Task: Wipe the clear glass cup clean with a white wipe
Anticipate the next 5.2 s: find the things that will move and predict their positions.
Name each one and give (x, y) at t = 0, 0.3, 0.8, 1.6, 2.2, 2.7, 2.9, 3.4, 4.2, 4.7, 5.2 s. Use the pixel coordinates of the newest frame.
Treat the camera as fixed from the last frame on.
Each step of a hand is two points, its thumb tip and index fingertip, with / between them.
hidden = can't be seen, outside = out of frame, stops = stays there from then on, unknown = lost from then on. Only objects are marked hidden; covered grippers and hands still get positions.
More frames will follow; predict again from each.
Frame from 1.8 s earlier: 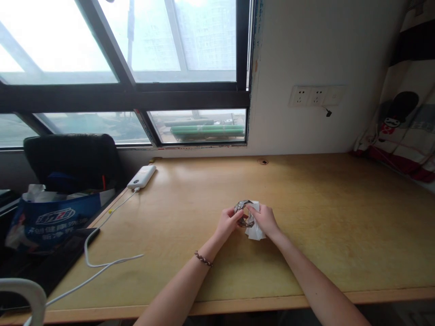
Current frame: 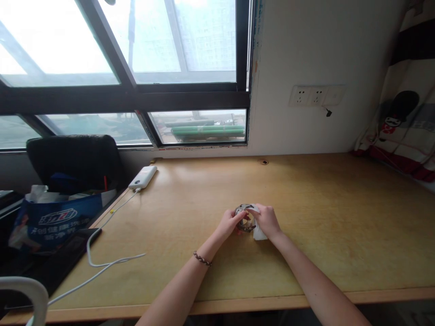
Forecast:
clear glass cup: (245, 217) (245, 208) (244, 212) (245, 209) (246, 213) (248, 210) (247, 208) (245, 213) (246, 209) (240, 206) (240, 205)
white wipe: (258, 229) (256, 200) (251, 206) (250, 207) (251, 212) (256, 207) (254, 208) (250, 212) (247, 209) (253, 210) (251, 210)
left hand: (245, 212)/(250, 215) (248, 213)/(249, 202) (251, 224)/(242, 198) (252, 220)/(244, 196) (251, 227)/(240, 199) (255, 225)/(244, 196) (255, 224)/(252, 209) (256, 229)/(248, 201) (253, 227)/(251, 203) (240, 212)/(239, 196) (233, 206)/(245, 203)
right hand: (249, 207)/(253, 215) (261, 196)/(252, 198) (251, 204)/(248, 200) (252, 203)/(249, 197) (251, 203)/(247, 200) (257, 199)/(249, 199) (257, 200)/(253, 196) (252, 206)/(246, 201) (251, 212)/(245, 208) (255, 203)/(247, 200) (256, 206)/(248, 195)

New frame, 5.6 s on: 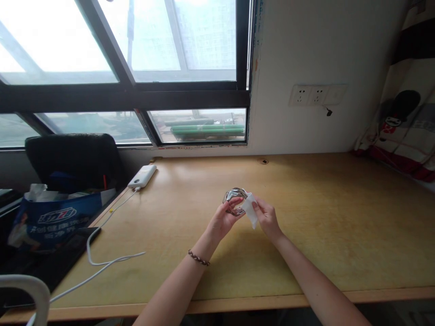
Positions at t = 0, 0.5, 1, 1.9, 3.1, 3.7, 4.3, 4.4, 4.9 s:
clear glass cup: (235, 201) (235, 201) (243, 210) (238, 204) (244, 208) (240, 204) (238, 202) (236, 203) (235, 204)
white wipe: (249, 208) (246, 211) (249, 210) (255, 203) (257, 204) (254, 210) (254, 205) (244, 217) (246, 214)
left hand: (229, 202)/(238, 199) (224, 196)/(235, 192) (236, 203)/(247, 204) (229, 199)/(244, 199) (246, 214)/(247, 203) (245, 215)/(237, 194) (239, 208)/(234, 193) (241, 211)/(233, 193) (228, 199)/(240, 199)
right hand: (254, 203)/(247, 194) (251, 206)/(247, 194) (254, 209)/(246, 199) (259, 200)/(253, 199) (261, 197)/(256, 197) (254, 201)/(247, 198) (259, 203)/(251, 201) (250, 211)/(243, 201) (249, 211)/(242, 198)

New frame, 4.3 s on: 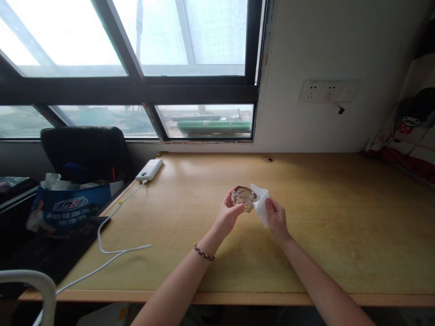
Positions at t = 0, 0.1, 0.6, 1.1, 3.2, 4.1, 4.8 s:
clear glass cup: (243, 198) (242, 199) (240, 201) (248, 211) (236, 205) (241, 199) (241, 204)
white wipe: (260, 202) (249, 214) (251, 211) (256, 205) (249, 210) (251, 209) (254, 205)
left hand: (244, 205)/(239, 189) (247, 208)/(239, 189) (233, 195)/(245, 195) (242, 201)/(251, 203) (229, 199)/(240, 202) (245, 205)/(238, 195) (233, 196)/(247, 198)
right hand: (265, 200)/(257, 198) (256, 208)/(249, 198) (255, 208)/(248, 195) (258, 201)/(251, 205) (251, 206)/(247, 199) (255, 204)/(250, 195) (257, 202)/(251, 195)

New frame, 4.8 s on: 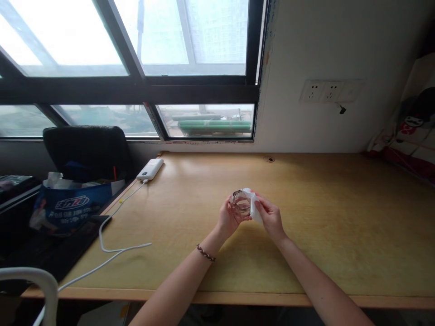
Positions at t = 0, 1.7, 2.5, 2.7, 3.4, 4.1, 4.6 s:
clear glass cup: (241, 204) (247, 203) (248, 202) (248, 202) (254, 210) (247, 200) (247, 201)
white wipe: (254, 206) (237, 209) (257, 202) (256, 203) (258, 195) (257, 196) (257, 200)
left hand: (233, 196)/(247, 198) (237, 200)/(245, 199) (239, 202)/(245, 196) (240, 204)/(242, 195) (252, 213)/(251, 212) (254, 213)/(252, 208) (243, 200)/(245, 204)
right hand: (257, 202)/(251, 196) (245, 218)/(238, 206) (257, 200)/(249, 195) (257, 200)/(249, 196) (260, 199)/(255, 199) stops

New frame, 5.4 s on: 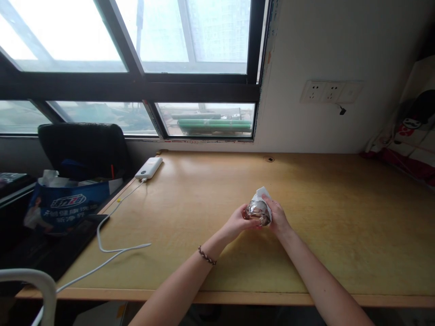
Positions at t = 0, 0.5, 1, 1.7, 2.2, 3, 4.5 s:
clear glass cup: (257, 212) (249, 202) (252, 209) (256, 213) (252, 205) (251, 206) (240, 203)
white wipe: (260, 203) (261, 205) (261, 203) (262, 208) (259, 206) (258, 204) (243, 215)
left hand: (260, 221)/(260, 209) (249, 204)/(260, 209) (254, 210)/(257, 203) (255, 214)/(255, 205) (246, 201)/(256, 209) (251, 208)/(254, 202) (232, 193)/(247, 204)

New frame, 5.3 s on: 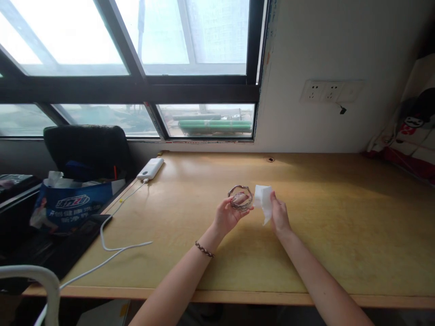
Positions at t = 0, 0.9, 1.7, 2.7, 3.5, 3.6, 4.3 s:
clear glass cup: (241, 198) (244, 199) (249, 204) (236, 200) (242, 202) (243, 203) (250, 209)
white wipe: (264, 201) (261, 204) (257, 208) (244, 207) (238, 212) (238, 212) (258, 204)
left hand: (234, 198)/(244, 193) (242, 202)/(245, 194) (240, 202)/(235, 192) (225, 193)/(230, 199) (234, 196)/(240, 201) (236, 196)/(242, 202) (241, 200)/(243, 208)
right hand: (271, 193)/(263, 197) (264, 197)/(260, 207) (259, 197)/(245, 197) (251, 212)/(245, 200) (245, 218)/(236, 206) (245, 218)/(235, 208) (257, 196)/(245, 201)

